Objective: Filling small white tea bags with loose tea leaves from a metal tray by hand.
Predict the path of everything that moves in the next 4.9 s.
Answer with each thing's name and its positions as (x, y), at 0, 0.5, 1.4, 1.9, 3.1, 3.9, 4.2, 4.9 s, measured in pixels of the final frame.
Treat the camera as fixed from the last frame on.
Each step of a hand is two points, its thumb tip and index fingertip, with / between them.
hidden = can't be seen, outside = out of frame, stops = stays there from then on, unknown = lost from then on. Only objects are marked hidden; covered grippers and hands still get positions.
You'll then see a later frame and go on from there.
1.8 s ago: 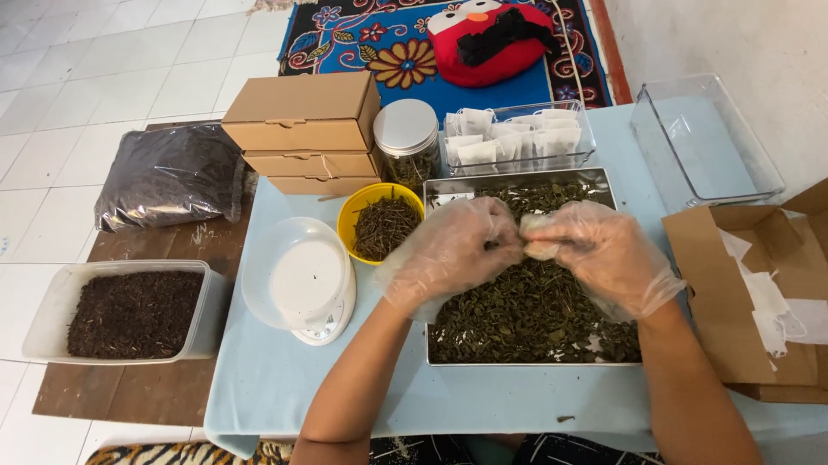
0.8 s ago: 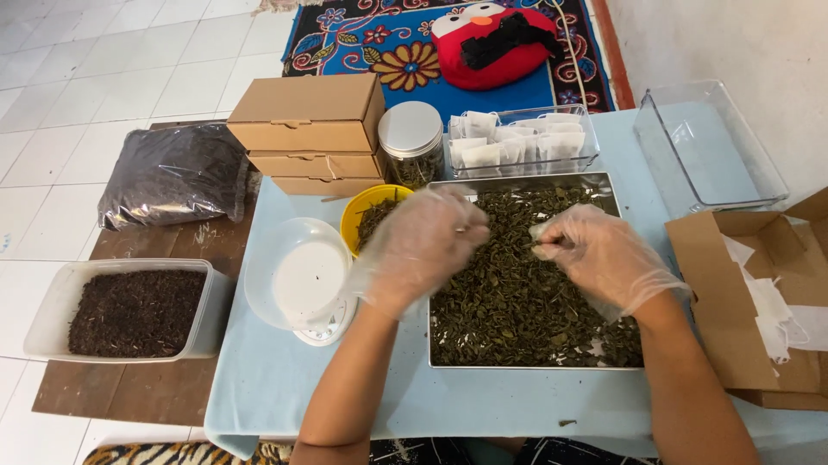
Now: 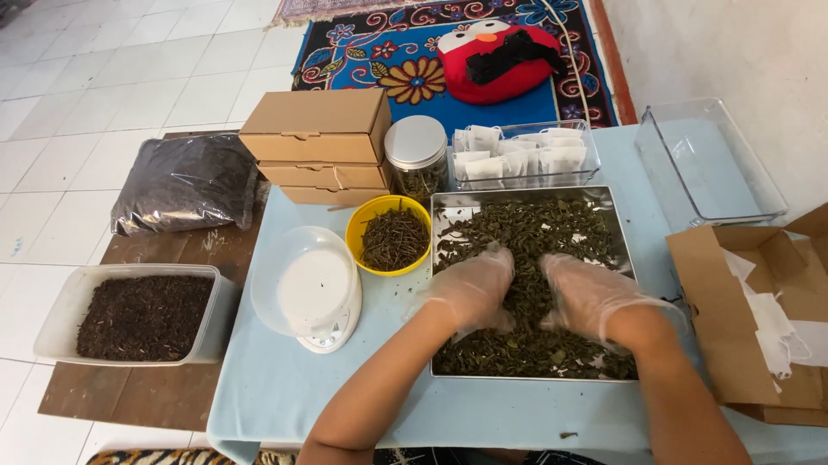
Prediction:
left hand: (510, 336)/(498, 262) (506, 288)/(503, 253) (517, 259)/(522, 255) (521, 291)/(506, 296) (507, 250)/(513, 227) (508, 313)/(510, 242) (505, 315)/(507, 246) (499, 312)/(502, 245)
right hand: (562, 316)/(540, 258) (566, 269)/(542, 235) (547, 264)/(533, 251) (540, 263)/(534, 261) (547, 239)/(549, 232) (804, 318)/(796, 308) (803, 319)/(798, 320) (796, 292)/(814, 288)

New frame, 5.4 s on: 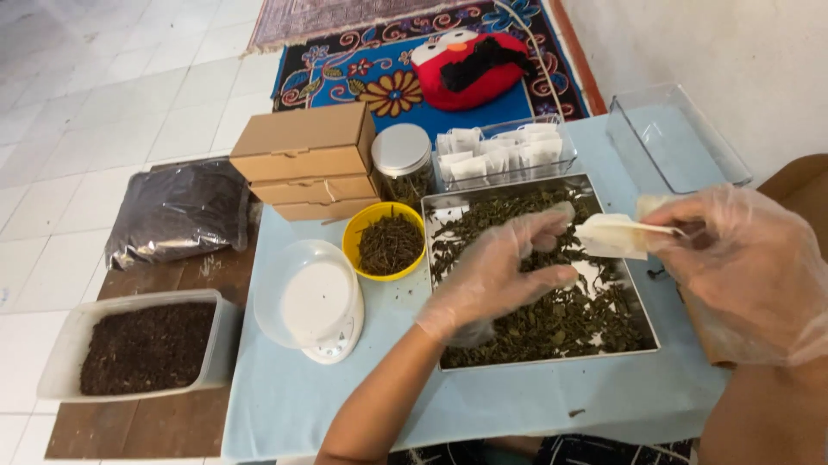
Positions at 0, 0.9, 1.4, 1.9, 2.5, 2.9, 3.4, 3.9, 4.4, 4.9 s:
small white tea bag: (613, 236) (555, 258) (519, 237) (500, 186) (504, 194) (500, 192) (503, 196) (501, 196) (507, 195) (501, 202)
left hand: (578, 278)/(572, 204) (531, 252)/(507, 265) (497, 238)/(492, 230) (499, 196)/(504, 189) (508, 206)/(506, 193) (496, 205)/(499, 188) (499, 207)/(498, 191) (498, 207)/(491, 185) (491, 206)/(489, 179) (507, 207)/(488, 182)
right hand: (647, 239)/(652, 221) (632, 238)/(624, 218) (538, 233)/(535, 227) (508, 205)/(511, 197) (509, 207)/(504, 203) (505, 203)/(502, 197) (510, 205)/(505, 196) (511, 205)/(508, 197) (518, 202)/(516, 199) (513, 212)/(510, 209)

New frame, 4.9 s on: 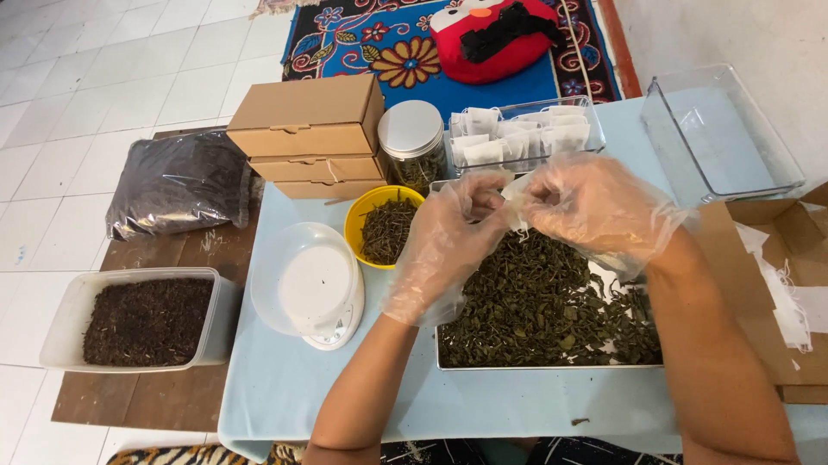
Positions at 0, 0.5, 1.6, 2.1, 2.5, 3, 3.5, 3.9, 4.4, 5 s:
small white tea bag: (514, 204) (513, 197) (512, 215) (503, 224) (494, 241) (505, 253) stops
left hand: (520, 212)/(501, 180) (513, 209)/(496, 182) (533, 247)/(522, 175) (507, 227)/(507, 228) (512, 250)/(507, 242) (516, 258)/(510, 254) (513, 262)/(506, 256) (515, 259)/(506, 256) (520, 259)/(504, 245) (516, 259)/(499, 243)
right hand: (527, 215)/(523, 212) (525, 215)/(523, 208) (527, 217)/(519, 214) (543, 232)/(541, 229) (550, 259)/(538, 250) (544, 257)/(535, 239) (532, 257)/(521, 248) (530, 249)/(521, 244) (521, 249)/(509, 238) (528, 247)/(521, 236)

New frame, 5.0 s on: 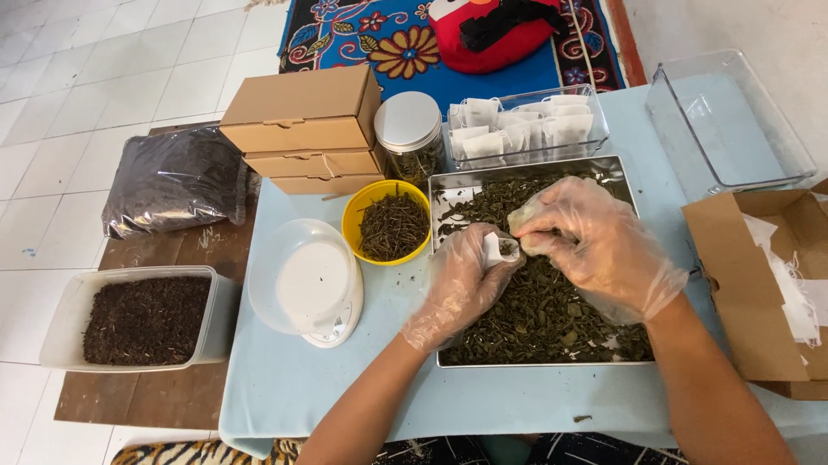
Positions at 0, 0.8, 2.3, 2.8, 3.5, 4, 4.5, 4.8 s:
small white tea bag: (499, 251) (497, 254) (492, 270) (502, 253) (481, 242) (491, 250) (494, 250) (506, 259)
left hand: (516, 256)/(499, 240) (505, 261)/(502, 244) (505, 261)/(496, 256) (510, 256)/(497, 241) (491, 248)/(487, 234) (503, 259)/(494, 240) (514, 261)/(494, 241) (503, 245)/(502, 246)
right hand: (528, 244)/(521, 233) (510, 259)/(505, 251) (512, 277)/(507, 270) (530, 236)/(521, 240) (512, 269)/(515, 223) (508, 247)/(509, 243) (519, 258)/(505, 254) (530, 259)/(511, 255)

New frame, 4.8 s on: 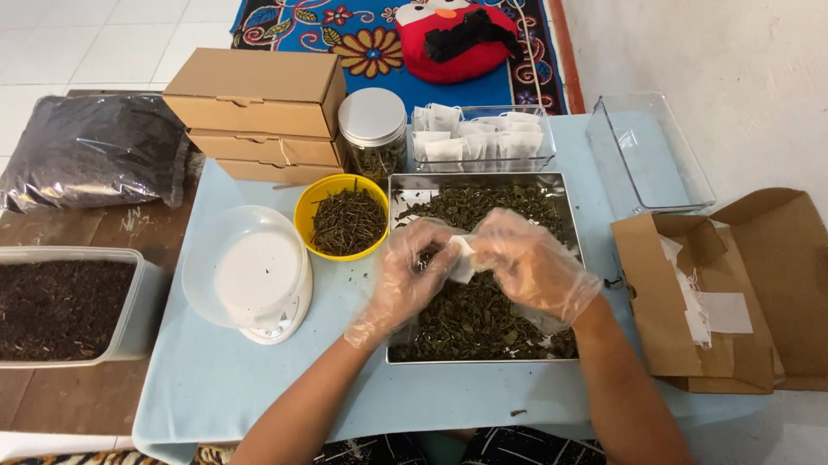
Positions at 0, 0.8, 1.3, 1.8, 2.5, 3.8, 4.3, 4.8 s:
small white tea bag: (462, 257) (466, 243) (450, 245) (425, 232) (428, 233) (456, 253) (458, 261) (454, 245)
left hand: (461, 244)/(460, 244) (474, 267)/(461, 245) (459, 253)/(457, 236) (433, 240)/(426, 223) (440, 244)/(427, 227) (469, 265)/(459, 242) (453, 248)/(458, 245) (465, 261)/(458, 236)
right hand: (483, 259)/(467, 254) (478, 247)/(478, 247) (484, 248)/(477, 248) (513, 257)/(503, 258) (508, 304)/(528, 314) (473, 263)/(477, 258) (482, 258)/(477, 264) (472, 255)/(479, 250)

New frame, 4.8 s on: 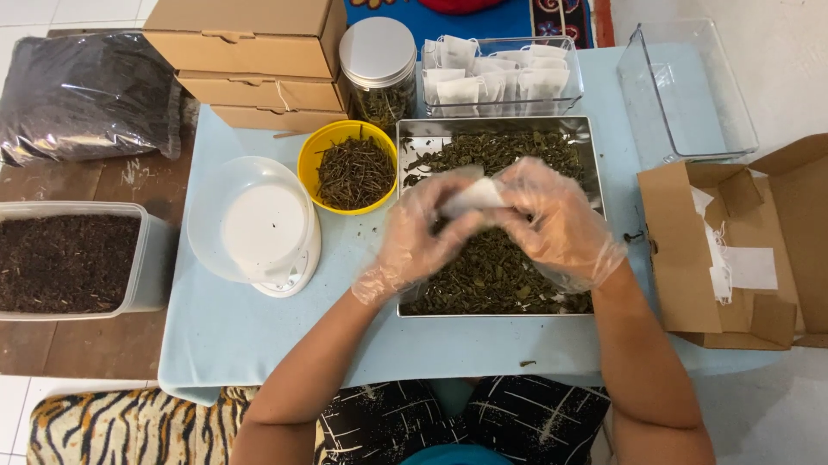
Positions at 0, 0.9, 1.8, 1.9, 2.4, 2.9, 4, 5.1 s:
small white tea bag: (472, 198) (443, 178) (443, 179) (445, 181) (470, 200) (475, 207) (426, 179) (468, 206)
left hand: (484, 215)/(477, 188) (456, 192)/(439, 171) (453, 194)/(444, 177) (453, 194)/(445, 178) (472, 203)/(467, 195) (483, 218)/(479, 200) (445, 185)/(423, 167) (475, 214)/(465, 203)
right hand: (491, 209)/(499, 203) (539, 222)/(536, 230) (508, 225)/(481, 204) (513, 225)/(495, 214) (541, 180)/(537, 173) (501, 199)/(505, 189) (530, 215)/(517, 219) (536, 192)/(525, 183)

